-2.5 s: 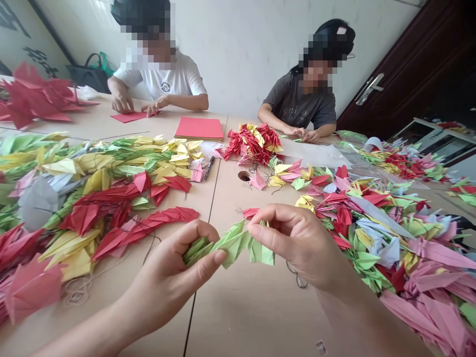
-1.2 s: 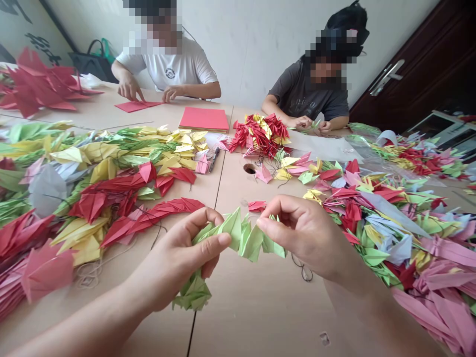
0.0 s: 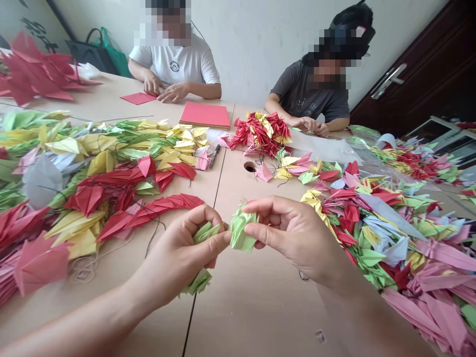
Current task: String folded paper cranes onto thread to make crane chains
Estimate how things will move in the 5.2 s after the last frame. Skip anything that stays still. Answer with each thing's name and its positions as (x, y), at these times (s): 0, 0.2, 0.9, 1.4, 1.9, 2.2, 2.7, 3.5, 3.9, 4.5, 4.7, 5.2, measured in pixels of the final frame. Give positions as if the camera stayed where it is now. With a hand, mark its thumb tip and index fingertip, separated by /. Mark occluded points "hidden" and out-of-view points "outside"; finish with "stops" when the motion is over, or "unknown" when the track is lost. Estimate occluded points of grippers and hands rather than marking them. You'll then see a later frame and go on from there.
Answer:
green paper cranes on white thread: (201, 256) (202, 258) (202, 262) (203, 268) (208, 253) (213, 265) (217, 272) (206, 249) (205, 251) (204, 252) (205, 252) (209, 259)
small bunch of green paper cranes: (243, 230) (244, 228) (245, 229) (242, 233) (243, 231) (248, 245) (249, 253) (256, 243) (255, 234) (256, 225) (260, 247) (257, 247)
left hand: (234, 228)/(219, 238) (234, 226)/(223, 237) (237, 232)/(226, 241) (239, 237)/(221, 236) (242, 242)/(223, 236) (249, 249)/(233, 244) (247, 243)/(238, 239) (227, 209)/(215, 196) (227, 212)/(221, 203) (228, 210)/(221, 202) (231, 214)/(225, 205) (239, 223)/(231, 213)
right hand: (241, 228)/(239, 214) (244, 227)/(245, 214) (241, 223)/(243, 213) (237, 227)/(238, 214) (241, 227)/(237, 211) (252, 242)/(248, 224) (257, 250)/(254, 233) (261, 237)/(254, 229) (259, 230)/(253, 218) (247, 215)/(249, 223) (256, 231)/(255, 231) (269, 237)/(260, 228)

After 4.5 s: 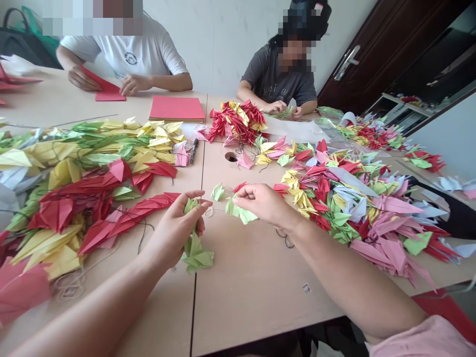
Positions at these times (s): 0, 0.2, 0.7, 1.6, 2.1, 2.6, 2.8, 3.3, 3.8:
green paper cranes on white thread: (196, 243) (197, 243) (203, 249) (215, 267) (220, 245) (201, 255) (197, 256) (146, 209) (185, 250)
small bunch of green paper cranes: (242, 210) (249, 229) stops
small green paper crane: hidden hidden hidden hidden (252, 219) (339, 163) (393, 159) (302, 165) hidden
left hand: (213, 200)/(206, 195) (216, 203)/(210, 197) (225, 211)/(218, 203) (220, 207)/(238, 211) (234, 222)/(241, 221) (223, 214)/(229, 214) (214, 208)/(221, 207) (122, 167)/(130, 168) (203, 194)/(206, 210)
right hand: (233, 203)/(235, 209) (242, 216)/(242, 216) (256, 219)/(247, 212) (231, 236)/(235, 237) (259, 208)/(263, 215) (348, 163)/(346, 168) (396, 169)/(389, 165) (311, 164)/(313, 169) (218, 197)/(216, 194)

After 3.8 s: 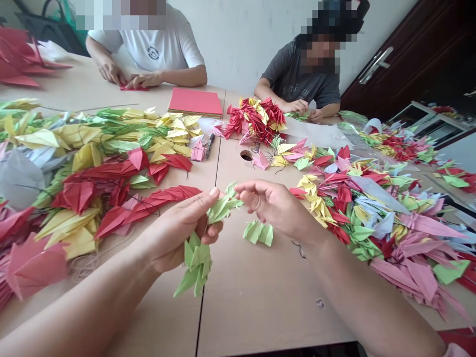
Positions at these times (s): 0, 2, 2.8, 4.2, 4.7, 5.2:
green paper cranes on white thread: (201, 248) (163, 199) (210, 238) (298, 165) (327, 211) outside
small green paper crane: hidden hidden hidden (188, 177) (206, 193) (213, 195)
right hand: (237, 195)/(233, 191) (267, 168)/(268, 168) (216, 236)/(216, 236) unknown

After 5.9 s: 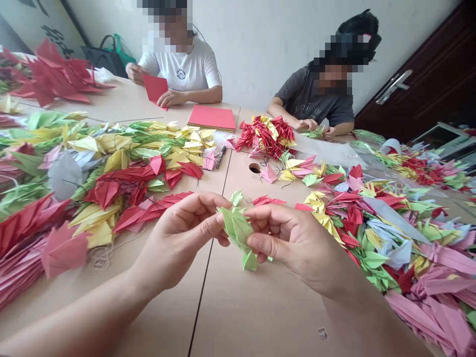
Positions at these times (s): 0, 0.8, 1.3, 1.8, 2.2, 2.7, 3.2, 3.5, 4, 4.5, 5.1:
green paper cranes on white thread: (238, 228) (235, 230) (240, 236) (203, 235) (199, 209) (229, 232) (247, 244) (238, 240) (231, 227) (239, 232) (230, 211)
left hand: (228, 214)/(231, 207) (220, 207)/(218, 197) (254, 253)/(265, 248) (208, 225)/(228, 231) (201, 207)/(219, 205) (215, 205)/(233, 201) (235, 253)/(251, 229) (237, 253)/(254, 227) (240, 243)/(244, 195) (244, 252)/(244, 194) (229, 217)/(240, 205)
right hand: (240, 236)/(233, 219) (242, 249)/(232, 221) (245, 256)/(245, 258) (267, 261)/(236, 266) (238, 293)/(220, 279) (321, 185)/(306, 212) (326, 177)/(304, 196) (263, 260)/(253, 225) (264, 221)/(277, 234) (252, 230)/(261, 240) (297, 210)/(295, 228)

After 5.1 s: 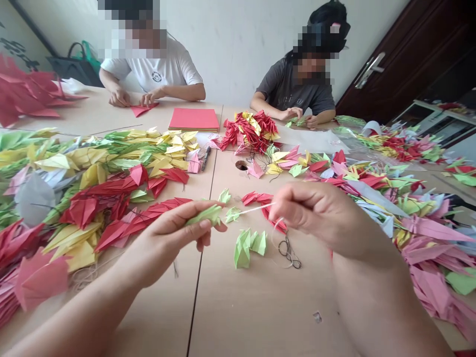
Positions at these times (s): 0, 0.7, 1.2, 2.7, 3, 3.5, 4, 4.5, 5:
green paper cranes on white thread: (208, 215) (218, 234) (213, 253) (193, 250) (193, 249) (186, 242) (185, 249) (186, 250) (191, 260)
left hand: (211, 220)/(222, 206) (208, 234)/(207, 239) (206, 258)/(209, 255) (206, 210)/(204, 214) (205, 210)/(204, 214) (189, 193)/(185, 201) (192, 196)/(190, 199) (194, 195)/(191, 201) (204, 200)/(200, 207)
right hand: (269, 206)/(272, 224) outside/(472, 166) (381, 113)/(360, 139) (306, 262)/(297, 253) (309, 250)/(309, 242) (334, 222)/(324, 218) (392, 195)/(391, 195) (425, 193)/(417, 197) (453, 219)/(437, 216)

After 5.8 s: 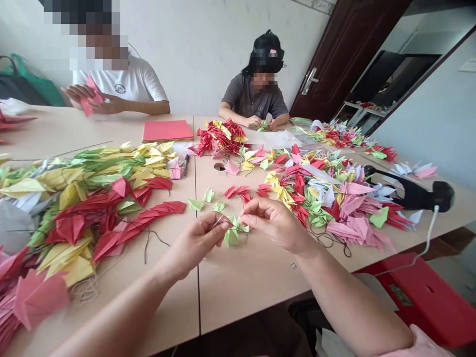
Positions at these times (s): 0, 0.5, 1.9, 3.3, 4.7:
green paper cranes on white thread: (227, 230) (201, 247) (202, 203) (204, 213) (197, 212)
left hand: (232, 221)/(228, 232) (220, 210)/(223, 216) (217, 168)/(220, 195) (229, 177)/(228, 199) (221, 172)/(222, 182)
right hand: (240, 218)/(243, 220) (248, 230)/(250, 232) (240, 154)/(240, 157) (247, 148)/(248, 153) (239, 163)/(238, 160)

